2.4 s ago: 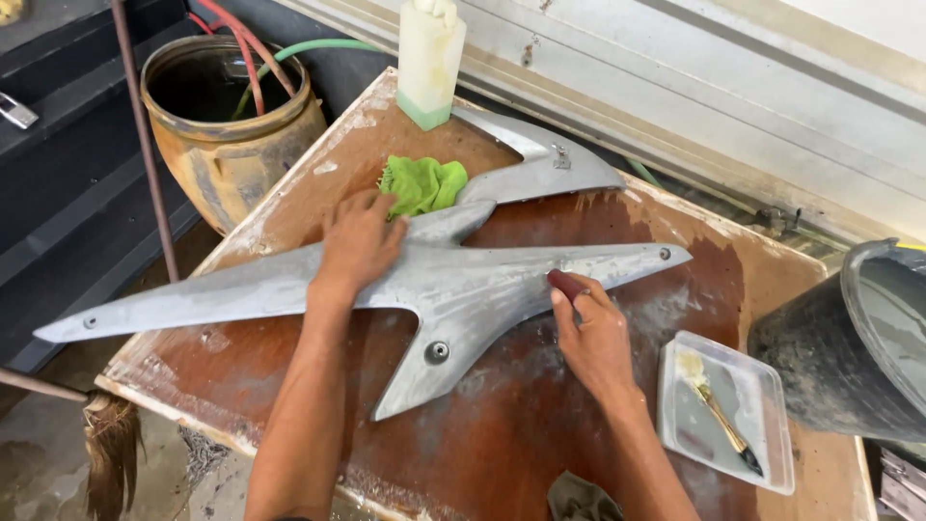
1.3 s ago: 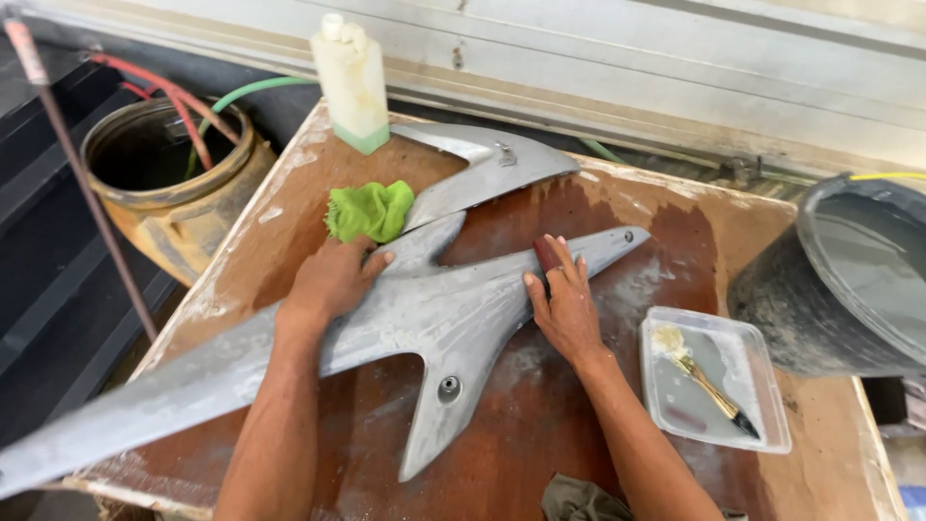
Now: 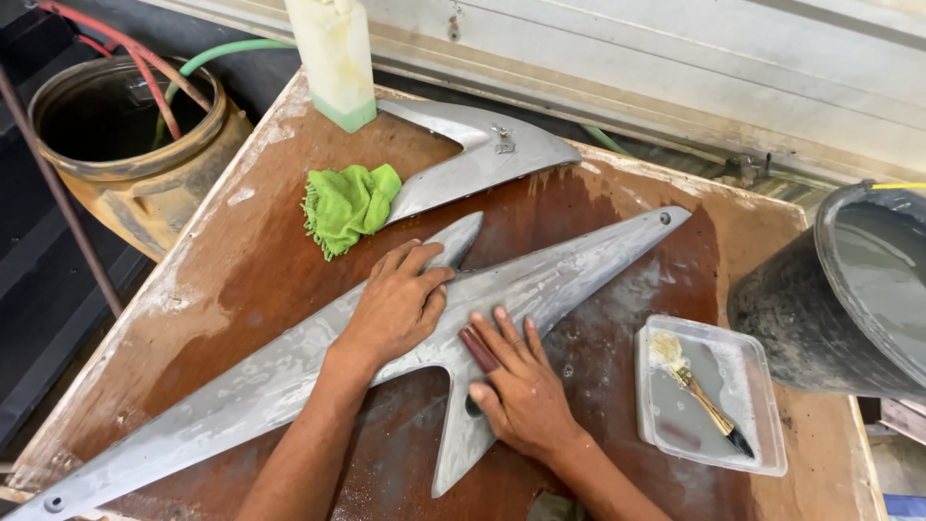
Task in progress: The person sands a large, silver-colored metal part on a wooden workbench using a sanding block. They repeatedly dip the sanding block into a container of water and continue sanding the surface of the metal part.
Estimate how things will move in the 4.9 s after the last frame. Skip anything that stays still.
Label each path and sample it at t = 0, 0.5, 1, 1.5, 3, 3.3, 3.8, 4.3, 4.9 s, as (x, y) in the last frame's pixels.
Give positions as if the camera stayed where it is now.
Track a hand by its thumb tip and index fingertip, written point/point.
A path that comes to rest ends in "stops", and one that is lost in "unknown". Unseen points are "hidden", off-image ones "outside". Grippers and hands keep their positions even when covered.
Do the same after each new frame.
maroon sanding block: (479, 349) (489, 334) (526, 300) (496, 313) (504, 310) (484, 323) (505, 306) (502, 308) (464, 332)
right hand: (482, 373)/(476, 320) (484, 358)/(489, 348) (505, 332)/(515, 319) (481, 346)/(492, 359) (489, 339)/(495, 332) (477, 352)/(485, 353) (492, 337)/(495, 323) (487, 340)/(492, 342) (457, 365)/(462, 342)

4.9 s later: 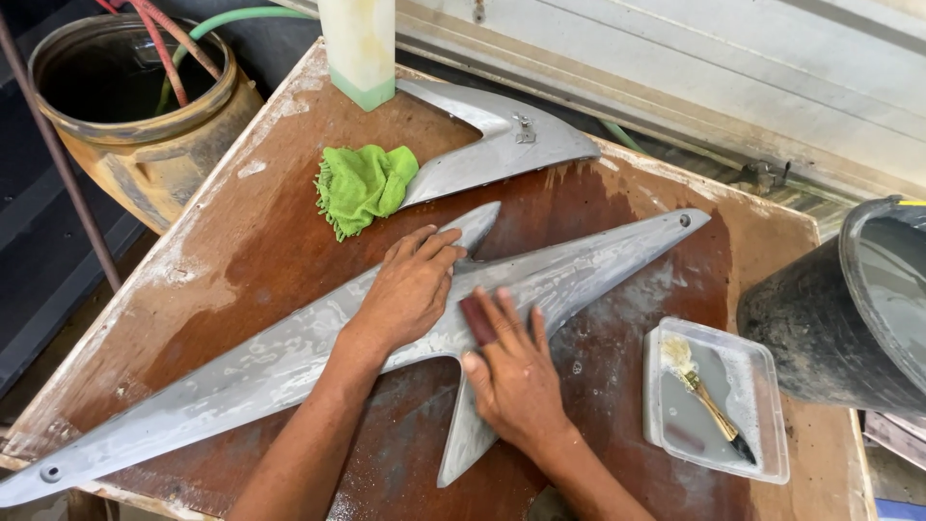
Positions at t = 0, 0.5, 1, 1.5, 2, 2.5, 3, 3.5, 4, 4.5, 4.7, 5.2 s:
maroon sanding block: (477, 320) (506, 304) (480, 341) (491, 355) (519, 329) (513, 337) (511, 344) (510, 340) (510, 334) (494, 355) (483, 373) (508, 349)
right hand: (470, 352)/(473, 330) (489, 338)/(492, 340) (478, 378)/(473, 324) (486, 380)/(481, 335) (506, 358)/(504, 356) (505, 365)/(501, 342) (508, 369)/(504, 342) (512, 367)/(505, 332) (504, 381)/(487, 341) (492, 388)/(484, 379) (492, 405)/(468, 364) (499, 381)/(486, 352)

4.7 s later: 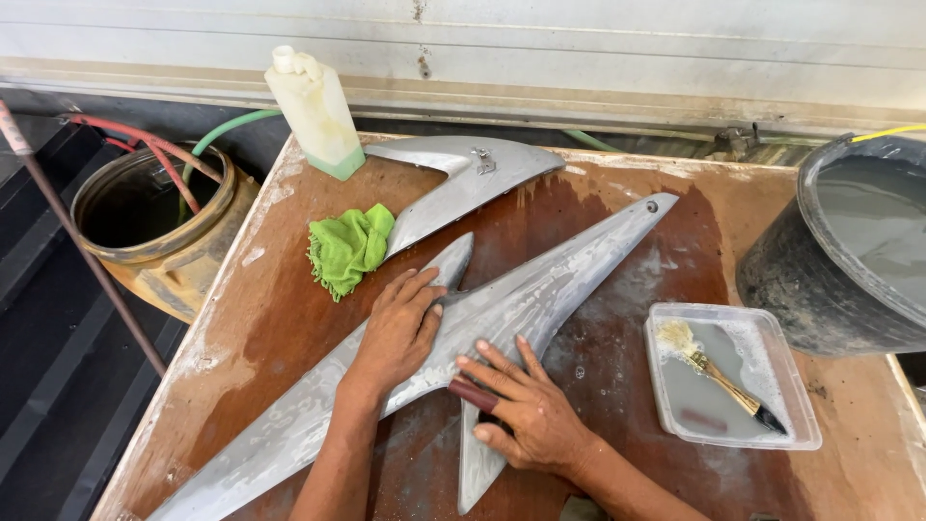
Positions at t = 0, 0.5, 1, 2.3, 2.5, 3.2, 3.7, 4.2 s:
maroon sanding block: (473, 394) (493, 365) (478, 393) (467, 360) (477, 342) (471, 331) stops
right hand: (482, 423)/(462, 388) (487, 398)/(476, 373) (478, 411)/(470, 388) (467, 396)/(461, 347) (464, 384)/(478, 382) (457, 368)/(480, 377) (457, 364)/(471, 348) (456, 368)/(477, 373)

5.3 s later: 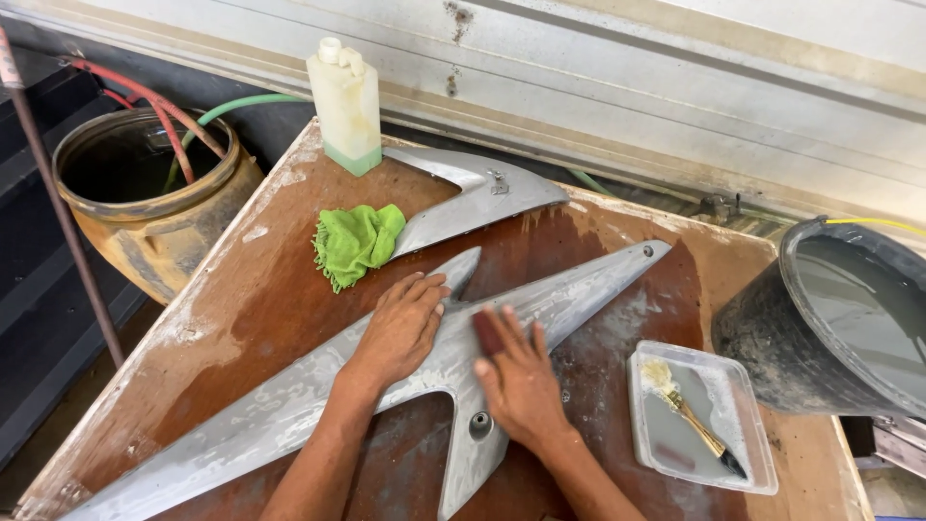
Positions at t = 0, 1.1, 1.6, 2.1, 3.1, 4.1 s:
maroon sanding block: (488, 334) (471, 382) (492, 357) (483, 363) (495, 364) (530, 336)
left hand: (435, 315)/(444, 295) (438, 312)/(447, 295) (439, 312)/(447, 295) (438, 312)/(446, 295) (442, 315)/(450, 297) (461, 317)/(467, 296)
right hand: (483, 360)/(483, 360) (479, 411)/(463, 363) (487, 387)/(483, 382) (482, 401)/(468, 359) (499, 393)/(486, 343) (522, 364)/(516, 337)

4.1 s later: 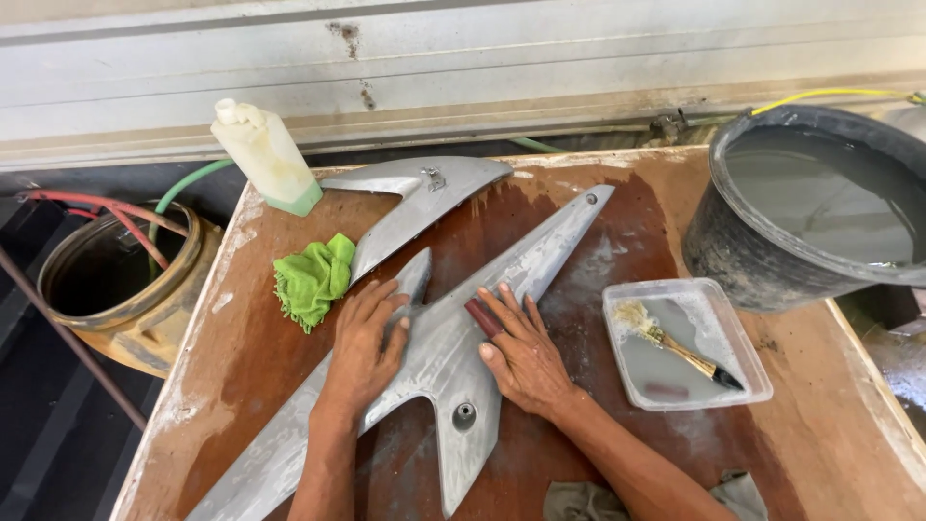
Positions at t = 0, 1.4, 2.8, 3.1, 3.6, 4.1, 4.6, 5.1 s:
long silver fairing panel: (391, 369) (396, 348) (376, 361) (372, 366) stops
maroon sanding block: (483, 318) hidden (463, 395) (467, 354) (447, 392) (433, 406) (455, 361) (449, 376)
left hand: (408, 323)/(411, 301) (659, 370)/(652, 347) (424, 310)/(424, 295) (421, 308)/(422, 296) (416, 307)/(413, 292) (417, 308)/(413, 294) (415, 306)/(413, 289) (414, 306)/(411, 286)
right hand: (481, 348)/(473, 323) (657, 348)/(674, 356) (473, 443)/(446, 384) (471, 401)/(450, 346) (455, 426)/(430, 374) (444, 438)/(421, 393) (456, 399)/(441, 354) (448, 416)/(467, 401)

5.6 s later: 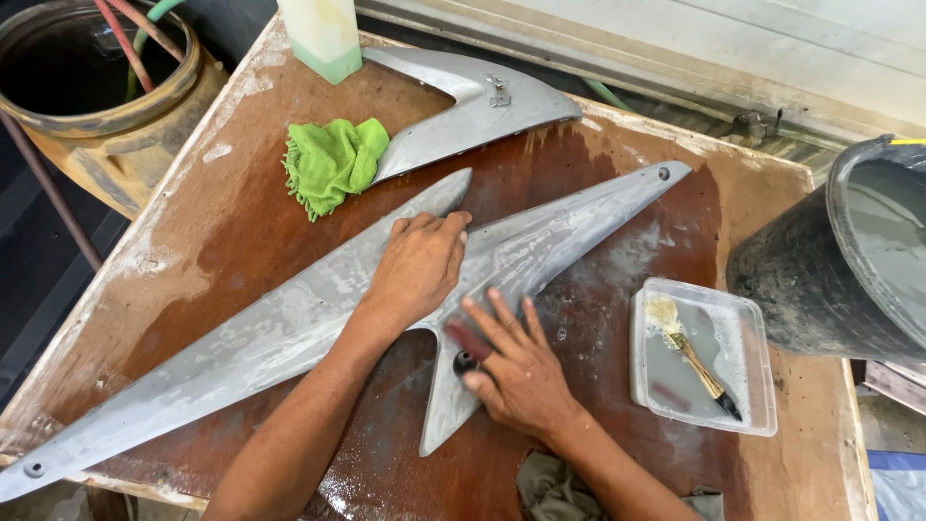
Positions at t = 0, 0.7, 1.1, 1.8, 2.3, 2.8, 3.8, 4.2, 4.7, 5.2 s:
maroon sanding block: (467, 342) (464, 336) (469, 316) (508, 269) (507, 264) (503, 269) (489, 305) (497, 307) (531, 290) (521, 300)
left hand: (459, 236)/(462, 219) (453, 232)/(464, 228) (460, 227)/(465, 228) (456, 213)/(457, 242) (455, 213)/(454, 249) (455, 216)/(455, 248) (459, 224)/(451, 250) stops
right hand: (469, 369)/(456, 320) (463, 378)/(452, 312) (465, 357)/(453, 298) (492, 303)/(494, 287) (495, 295)/(497, 269) (489, 305)/(488, 263) (484, 342)/(484, 279) (490, 344)/(494, 283) (510, 327)/(525, 279) (503, 341)/(516, 280)

